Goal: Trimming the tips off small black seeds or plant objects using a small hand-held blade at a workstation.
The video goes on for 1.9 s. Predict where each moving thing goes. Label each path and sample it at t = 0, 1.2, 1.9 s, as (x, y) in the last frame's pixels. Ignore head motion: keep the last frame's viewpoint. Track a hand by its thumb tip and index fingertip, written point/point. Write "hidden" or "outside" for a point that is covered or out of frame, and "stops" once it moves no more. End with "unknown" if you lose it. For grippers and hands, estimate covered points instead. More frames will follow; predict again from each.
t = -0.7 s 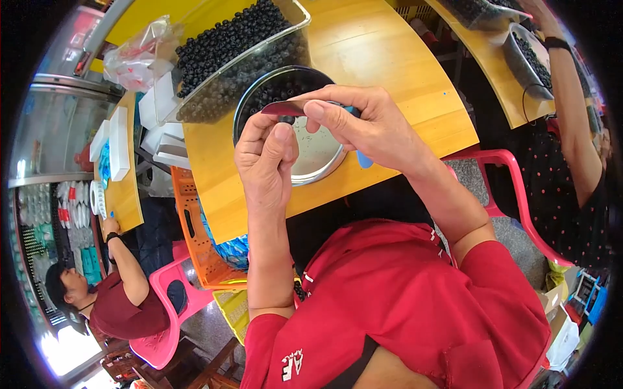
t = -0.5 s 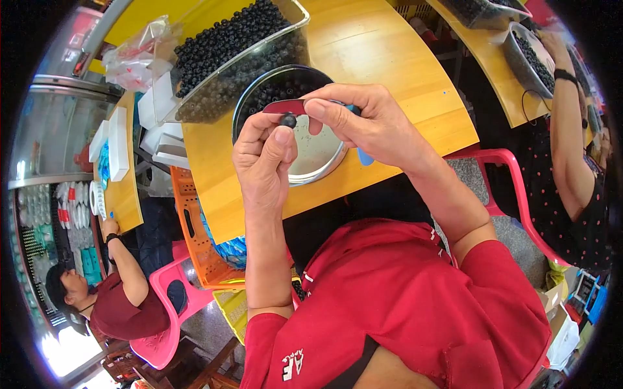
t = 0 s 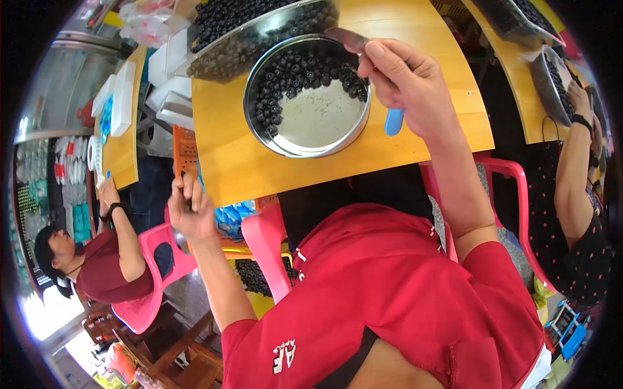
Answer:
small blade with blue handle: (360, 44) (373, 44) (336, 55)
small black seed: hidden (300, 92) (326, 77)
left hand: (174, 189)/(180, 186) (294, 93)/(294, 85) (330, 86)/(319, 65)
right hand: (376, 49)/(357, 56) (387, 47)/(366, 51) (340, 65)/(326, 62)

